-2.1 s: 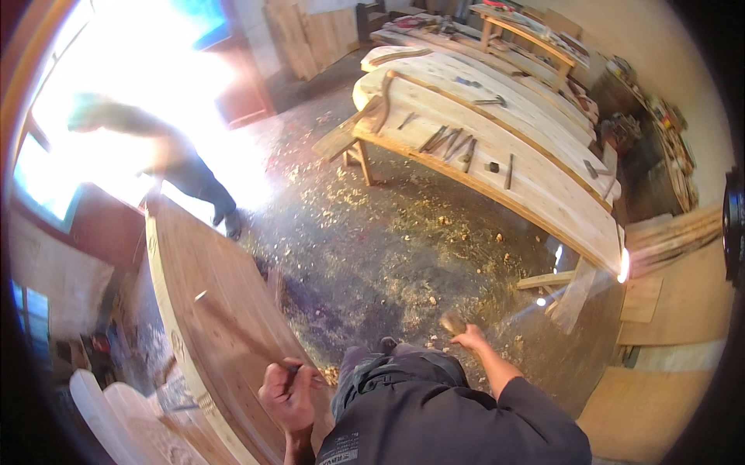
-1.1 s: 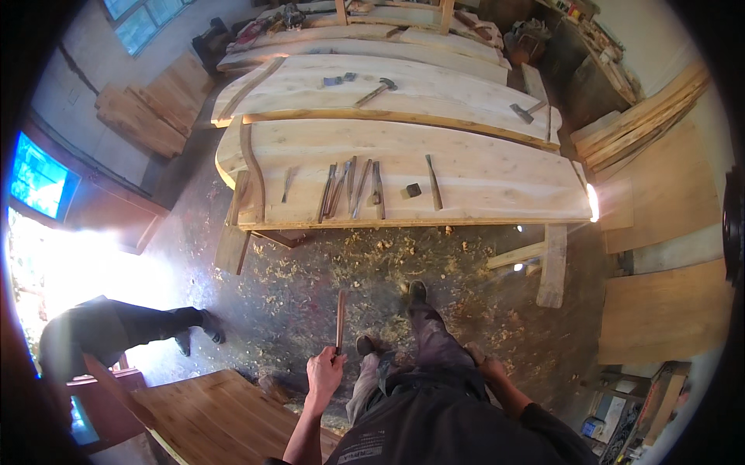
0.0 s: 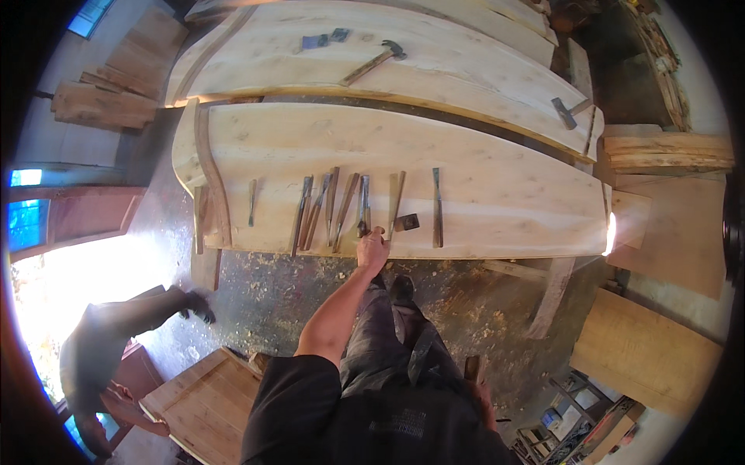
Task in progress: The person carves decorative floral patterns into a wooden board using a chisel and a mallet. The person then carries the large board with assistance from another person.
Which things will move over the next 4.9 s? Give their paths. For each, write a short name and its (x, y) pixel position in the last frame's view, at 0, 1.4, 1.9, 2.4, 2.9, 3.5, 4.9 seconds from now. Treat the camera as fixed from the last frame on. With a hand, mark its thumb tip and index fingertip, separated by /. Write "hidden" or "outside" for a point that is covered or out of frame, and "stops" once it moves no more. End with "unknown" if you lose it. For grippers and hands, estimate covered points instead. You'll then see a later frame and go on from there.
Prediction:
wooden block mallet: (475, 372) (471, 345) (465, 346) (464, 353) (461, 354) (473, 321) outside
wide-bladed wooden-handled gouge chisel: (315, 212) (315, 212) (330, 220) (392, 239) (390, 250) (388, 267) outside
left hand: (386, 239)/(381, 233) (298, 238)/(292, 236) (321, 249)/(315, 244) (391, 248)/(390, 245) (402, 226)/(405, 225) (397, 277)/(395, 275) outside
right hand: (463, 380)/(473, 379) (462, 360)/(478, 351) (457, 360)/(470, 351) (453, 366)/(465, 358) (450, 366)/(461, 361) (463, 340)/(466, 319) outside

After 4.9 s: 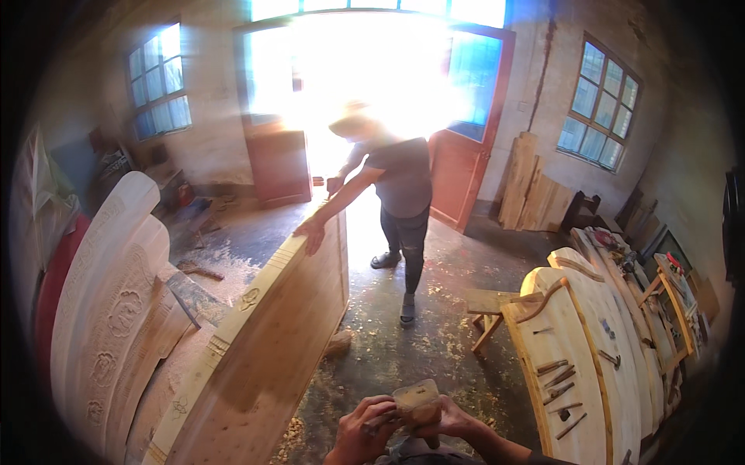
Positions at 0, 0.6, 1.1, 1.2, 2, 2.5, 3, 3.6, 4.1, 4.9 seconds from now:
wooden block mallet: (418, 403) (324, 348) (278, 367) (277, 372) (279, 415) (269, 437) (266, 439) (266, 438) (259, 434) (257, 434)
wide-bladed wooden-handled gouge chisel: (380, 422) (139, 361) (156, 346) (157, 350) (150, 364) (153, 366) (153, 372) (153, 375) (150, 368) (153, 368)
left hand: (406, 419)/(402, 413) (134, 358)/(142, 357) (158, 347)/(165, 345) (163, 350)/(167, 348) (178, 390)/(178, 387) (182, 394)/(181, 391) (167, 379)/(170, 385) (169, 383)/(171, 387) (180, 394)/(180, 391) (182, 394)/(181, 390)
right hand: (417, 437)/(405, 420) (321, 370)/(311, 354) (264, 385)/(268, 372) (262, 390)/(266, 377) (263, 429)/(268, 417) (249, 450)/(255, 439) (248, 453)/(254, 444) (249, 452)/(255, 443) (244, 447)/(249, 438) (243, 447)/(248, 438)

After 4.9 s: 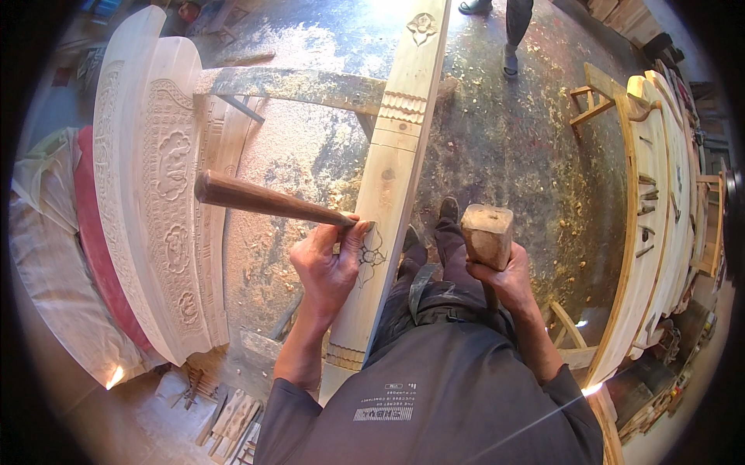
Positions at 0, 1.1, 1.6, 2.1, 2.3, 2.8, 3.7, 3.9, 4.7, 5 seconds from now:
wooden block mallet: (488, 238) (497, 224) (718, 266) (538, 188) (683, 243) (616, 187) (572, 204) (569, 204) (554, 208) (547, 207)
wide-bladed wooden-handled gouge chisel: (279, 205) (337, 234) (407, 210) (417, 210) (420, 207) (267, 230) (277, 210) (275, 209) (304, 193) (312, 174)
left hand: (359, 222)/(354, 215) (371, 230)/(367, 225) (379, 230)/(375, 226) (380, 228)/(376, 221) (383, 227)/(380, 221) (346, 225)/(344, 221) (357, 221)/(351, 217) (356, 221)/(352, 216) (363, 221)/(359, 215) (362, 219)/(360, 214)
right hand: (468, 267)/(473, 248) (481, 244)/(497, 199) unknown

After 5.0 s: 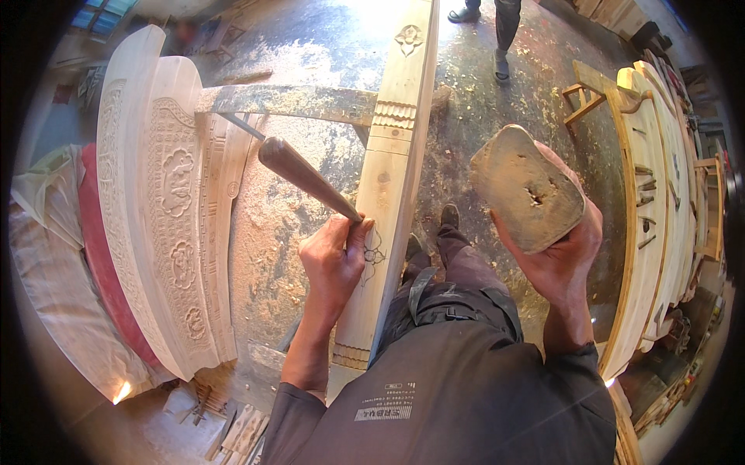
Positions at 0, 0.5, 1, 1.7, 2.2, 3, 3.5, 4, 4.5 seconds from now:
wooden block mallet: (527, 191) (531, 171) (659, 48) (578, 137) (498, 134) (459, 144) (455, 151) (420, 143) (120, 84)
wide-bladed wooden-handled gouge chisel: (312, 181) (340, 198) (373, 199) (221, 231) (275, 278) (286, 277) (285, 272) (284, 262) (288, 250)
left hand: (361, 221)/(358, 216) (368, 225)/(363, 222) (374, 225)/(368, 227) (302, 221)/(302, 216) (327, 255)/(314, 250) (353, 244)/(345, 240) (352, 242)/(346, 238) (358, 236)/(354, 231) (361, 235)/(356, 226)
right hand: (495, 216)/(528, 143) (505, 195)/(546, 123) (494, 97)/(508, 16) (540, 162)/(556, 133) (493, 168)/(491, 132) (460, 174)/(453, 133) (456, 181)/(450, 139) (431, 171)/(414, 117) (281, 113)/(235, 72)

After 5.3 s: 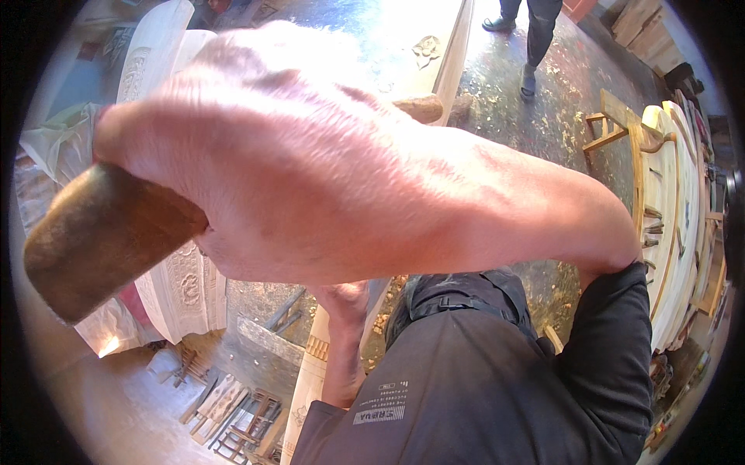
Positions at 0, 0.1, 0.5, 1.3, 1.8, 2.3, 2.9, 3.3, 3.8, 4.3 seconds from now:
wooden block mallet: (122, 232) (136, 234) (125, 245) (96, 202) (428, 72) (493, 183) (448, 182) (451, 178) (462, 179) (467, 186)
wide-bladed wooden-handled gouge chisel: hidden hidden hidden (288, 251) (246, 333) (255, 305) (277, 273) (259, 269) (275, 242) (288, 230)
left hand: (343, 258)/(344, 263) (347, 256)/(346, 262) (351, 258)/(347, 260) (362, 244)/(346, 246) (297, 284)/(290, 279) (304, 270)/(297, 265) (337, 246)/(334, 242) (326, 252)/(319, 253) (346, 237)/(335, 236) (348, 235)/(340, 232)
right hand: (190, 205)/(176, 176) (199, 205)/(177, 180) (206, 184)/(193, 177) (271, 204)/(255, 195) (419, 135)/(413, 73) (481, 215)/(483, 194) (447, 214)/(445, 177) (447, 210)/(446, 174) (456, 212)/(456, 176) (461, 219)/(461, 180)

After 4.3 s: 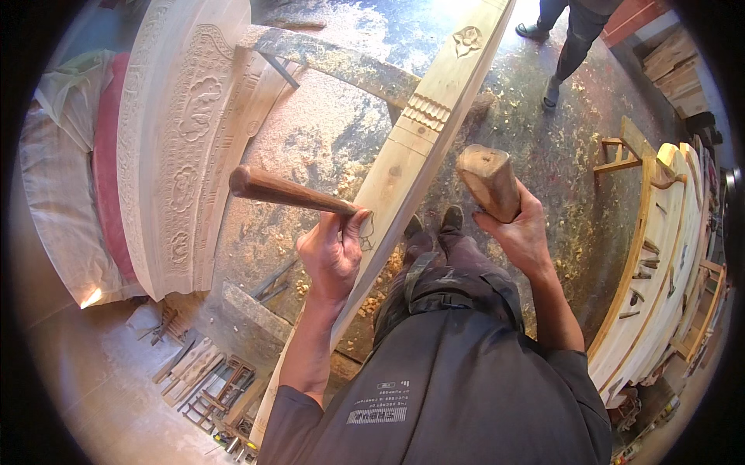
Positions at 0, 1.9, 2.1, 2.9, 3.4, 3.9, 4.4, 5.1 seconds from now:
wooden block mallet: (490, 183) (530, 165) (454, 218) (543, 183) (521, 170) (476, 169) (453, 166) (354, 140)
wide-bladed wooden-handled gouge chisel: (297, 195) (375, 214) (387, 217) (371, 196) (271, 229) (277, 220) (277, 218) (284, 218)
left hand: (360, 210)/(353, 206) (369, 219)/(368, 214) (369, 230)/(368, 213) (361, 214)/(357, 204) (337, 219)/(325, 214) (348, 217)/(339, 211) (348, 217)/(340, 212) (358, 218)/(348, 208)
right hand: (478, 214)/(485, 175) (499, 184)/(533, 116) (499, 191)/(508, 124) (538, 165)/(580, 100) (492, 196)/(528, 127) (474, 188)/(494, 120) (458, 184)/(471, 113) (389, 136)/(365, 63)

